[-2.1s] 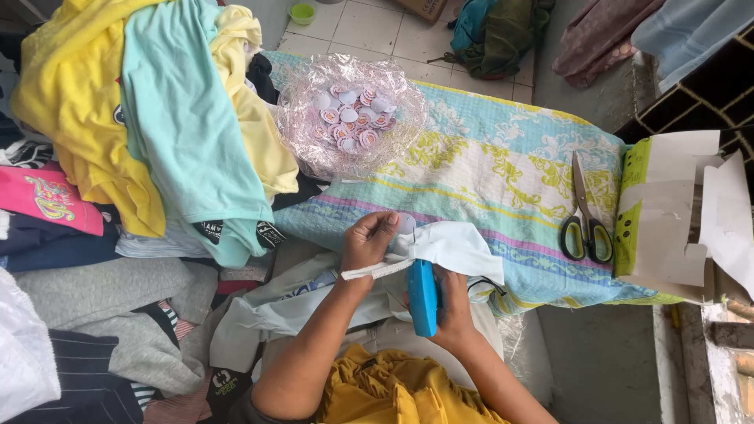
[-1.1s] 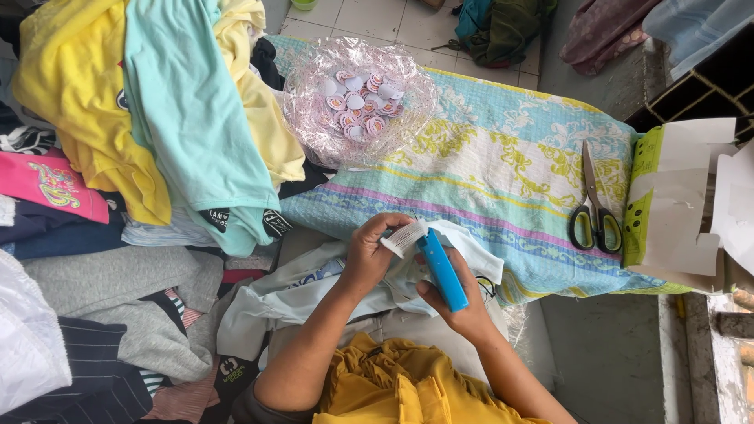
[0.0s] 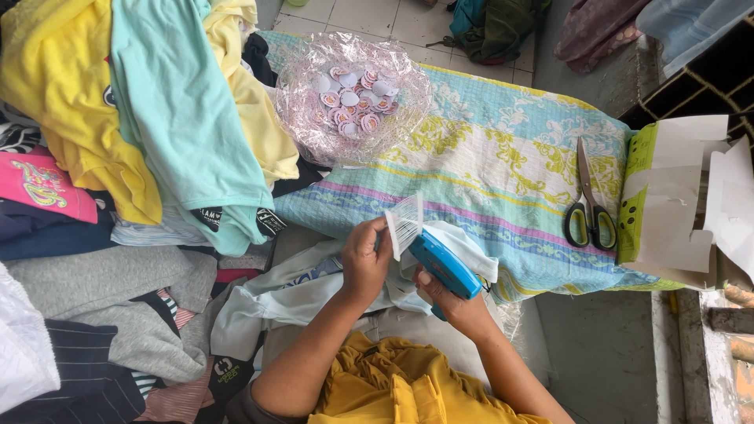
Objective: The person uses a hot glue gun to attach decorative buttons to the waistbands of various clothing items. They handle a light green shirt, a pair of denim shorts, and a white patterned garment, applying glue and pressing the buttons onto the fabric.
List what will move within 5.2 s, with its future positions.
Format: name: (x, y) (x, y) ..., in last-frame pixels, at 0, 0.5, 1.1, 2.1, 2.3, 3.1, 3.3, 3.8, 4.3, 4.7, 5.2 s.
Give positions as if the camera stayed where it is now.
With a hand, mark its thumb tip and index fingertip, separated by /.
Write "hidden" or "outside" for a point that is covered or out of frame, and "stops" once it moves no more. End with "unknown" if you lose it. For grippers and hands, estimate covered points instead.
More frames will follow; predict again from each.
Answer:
blue tagging gun: (443, 264) (519, 168) (496, 160) stops
pale blue shirt: (348, 283) (365, 272) (332, 276) (138, 53) (160, 63) (122, 144) stops
light mint green garment: hidden hidden hidden outside outside outside outside outside (295, 261) (390, 277) (312, 201)
small round paper tag: hidden (358, 214) (330, 201) hidden hidden hidden hidden hidden hidden hidden hidden
left hand: (389, 228)/(388, 223) (355, 212)/(354, 209) (331, 211)/(326, 198) (112, 122)/(65, 93) (133, 135)/(94, 106) (222, 230)/(217, 216) outside outside (214, 278)/(112, 257) (289, 220)/(295, 189) (218, 175)/(210, 118)
right hand: (411, 272)/(410, 268) (505, 201)/(536, 165) (394, 274)/(399, 234) outside (174, 56)/(197, 25) outside outside (105, 181)/(95, 154) (499, 218)/(508, 212) (486, 288)/(479, 276) (398, 159)/(391, 159)

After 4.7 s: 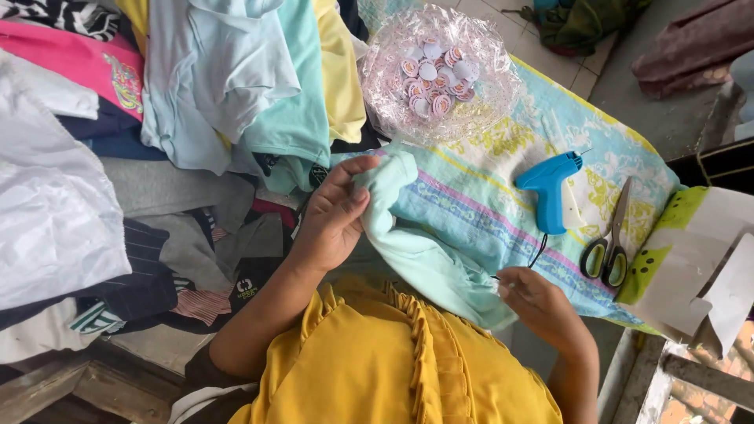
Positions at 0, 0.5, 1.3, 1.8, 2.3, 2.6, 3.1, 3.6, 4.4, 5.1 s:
light mint green garment: (424, 259) (388, 181) (403, 252) (411, 239) (410, 238) (414, 238) (424, 239) (429, 237) (367, 233) (431, 227)
left hand: (364, 194)/(374, 164) (347, 162)/(345, 100) (392, 230)/(408, 213) (381, 200)/(391, 185) (398, 219)/(401, 221) (376, 211)/(381, 216) (398, 214)/(402, 218) (431, 232)/(424, 205) (240, 199)/(252, 203) (431, 224)/(437, 202)
right hand: (501, 291)/(496, 277) (481, 170)/(474, 167) (424, 241)/(422, 213) (431, 228)/(433, 223) (428, 237)/(433, 235) (469, 208)/(467, 210) (469, 218)/(470, 216) (450, 223)/(454, 223) (508, 214)/(505, 209) (440, 240)/(443, 196)

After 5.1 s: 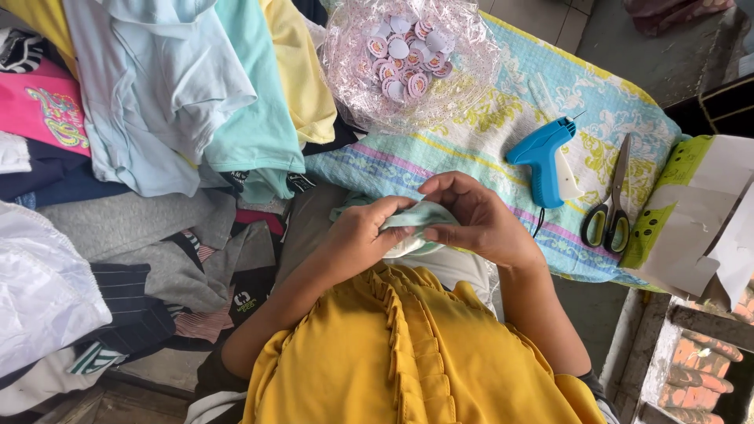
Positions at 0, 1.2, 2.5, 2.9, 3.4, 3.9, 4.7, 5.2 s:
blue tagging gun: (542, 151) (542, 151) (464, 263) (463, 264) (469, 259) (478, 259) (473, 256) (480, 258)
light mint green garment: (412, 224) (443, 225) (437, 220) (438, 219) (436, 232) (434, 226) stops
left hand: (409, 225)/(414, 200) (442, 203)/(447, 207) (441, 199)/(444, 205) (442, 196)/(441, 202) (447, 214)/(450, 202) (457, 218)/(461, 213) (448, 209)/(448, 200) (457, 228)/(451, 210)
right hand: (421, 241)/(419, 194) (465, 200)/(465, 187) (453, 285)/(458, 245) (452, 289)/(457, 246) (444, 275)/(453, 242) (448, 256)/(450, 236) (444, 264)/(450, 233) (453, 262)/(458, 231)

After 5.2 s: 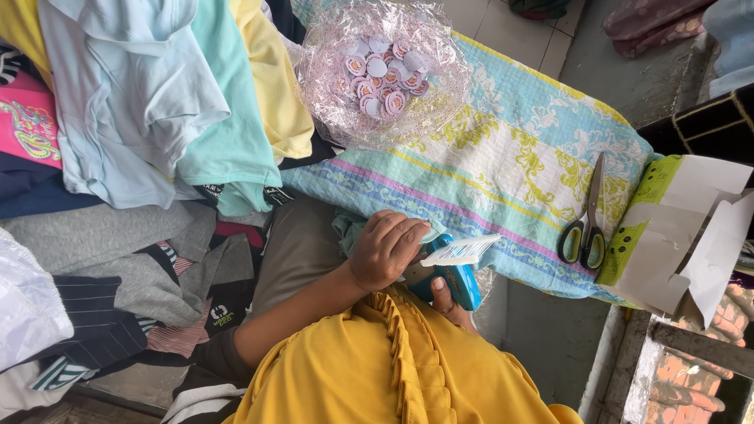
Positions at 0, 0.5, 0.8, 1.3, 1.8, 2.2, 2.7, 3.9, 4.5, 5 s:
blue tagging gun: (457, 273) (465, 260) (466, 259) (462, 261) (438, 276) (447, 274) (472, 262) (466, 197) stops
light mint green garment: (406, 241) (403, 238) (402, 237) (402, 241) (402, 239) (404, 237) (426, 236) (405, 221) stops
small round paper tag: hidden hidden hidden hidden hidden hidden hidden hidden (374, 84) (396, 108)
left hand: (433, 243)/(428, 225) (412, 210)/(415, 209) (406, 208)/(414, 214) (410, 212)/(415, 215) (414, 231)/(417, 225) (418, 228)/(421, 229) (421, 233)/(429, 225) (356, 95)/(359, 95) (364, 85)/(371, 72) (377, 101)/(399, 86)
right hand: (431, 277)/(438, 246) (434, 263)/(426, 246) (436, 271)/(440, 250) (429, 271)/(436, 246) (413, 276)/(431, 246) (419, 273)/(434, 250) (442, 245)/(466, 229) (465, 190)/(484, 184) stops

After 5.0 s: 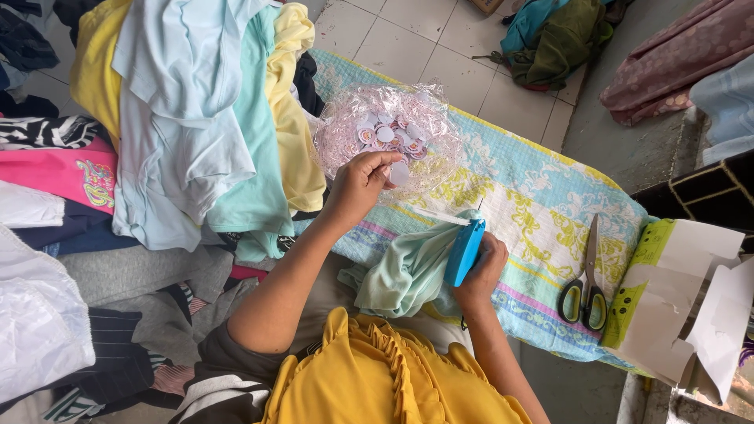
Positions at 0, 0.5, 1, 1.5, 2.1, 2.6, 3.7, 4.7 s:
blue tagging gun: (464, 252) (463, 251) (462, 250) (460, 250) (460, 250) (459, 250) (445, 290) (439, 289)
light mint green garment: (404, 273) (403, 272) (403, 272) (402, 273) (401, 272) (403, 273) (398, 282) (396, 287)
small round paper tag: (398, 173) (391, 162) (396, 163) (389, 162) (392, 163) (384, 147) (409, 205) (422, 241)
left hand: (381, 167)/(400, 155) (381, 167)/(386, 145) (384, 163)/(380, 154) (387, 159)/(387, 155) (380, 157)/(387, 149) (377, 145)/(380, 142) (399, 206)/(401, 186) (413, 238)/(415, 236)
right hand: (459, 245)/(479, 237) (457, 246)/(478, 238) (452, 246)/(478, 235) (451, 247)/(477, 236) (451, 246)/(475, 236) (450, 248)/(476, 235) (427, 279)/(445, 257) (418, 289)/(427, 269)

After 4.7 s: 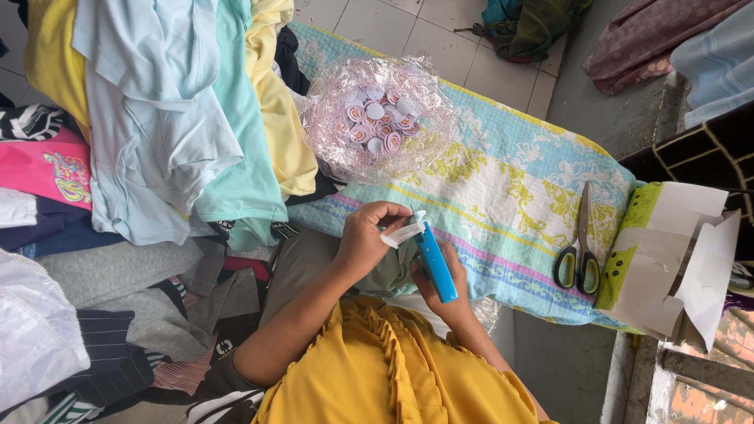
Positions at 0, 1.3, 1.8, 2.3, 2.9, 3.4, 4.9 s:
blue tagging gun: (436, 263) (453, 266) (510, 193) (497, 208) (497, 208) hidden hidden
light mint green garment: (392, 265) (382, 249) (382, 250) (368, 252) (338, 260) outside (32, 155)
denim shorts: hidden hidden hidden outside outside outside (22, 3)
small round paper tag: (416, 217) (376, 200) (366, 202) (343, 211) hidden hidden hidden
left hand: (407, 214)/(408, 212) (365, 204)/(367, 198) (359, 207)/(364, 199) (335, 214)/(342, 217) (289, 253)/(295, 244) (208, 258)/(231, 247) outside
right hand: (414, 265)/(422, 245) (420, 277)/(415, 271) (498, 214)/(534, 197) (379, 235)/(379, 220) (323, 246)/(318, 242) outside outside

